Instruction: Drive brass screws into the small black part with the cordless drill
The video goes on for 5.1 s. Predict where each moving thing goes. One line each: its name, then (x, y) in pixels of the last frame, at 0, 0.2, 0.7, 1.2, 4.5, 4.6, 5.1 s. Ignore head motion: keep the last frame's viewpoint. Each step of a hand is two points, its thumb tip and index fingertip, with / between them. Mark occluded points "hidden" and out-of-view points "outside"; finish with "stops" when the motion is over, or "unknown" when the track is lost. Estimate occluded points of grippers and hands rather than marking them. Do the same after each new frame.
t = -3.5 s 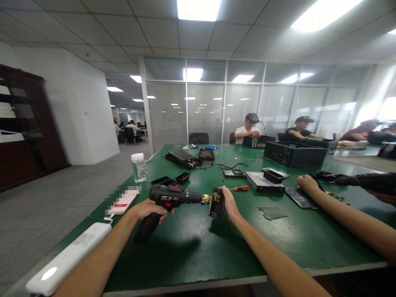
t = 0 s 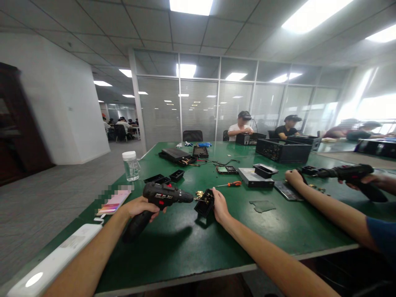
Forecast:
small black plastic housing: (206, 202) (206, 201) (206, 202) (205, 202) (197, 206) (197, 206) (204, 204)

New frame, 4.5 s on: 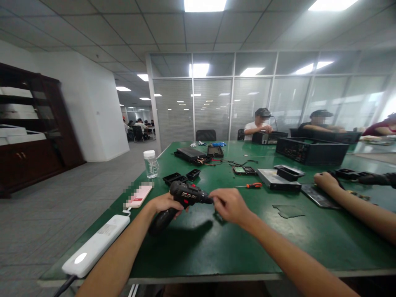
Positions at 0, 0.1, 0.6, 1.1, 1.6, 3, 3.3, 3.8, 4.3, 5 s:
small black plastic housing: (221, 209) (221, 209) (225, 204) (227, 197) (228, 193) (230, 191) stops
right hand: (215, 202)/(208, 202) (231, 187)/(226, 187) (231, 192)/(233, 203) (237, 189)/(233, 190) (236, 184)/(230, 188) (242, 182)/(231, 181) stops

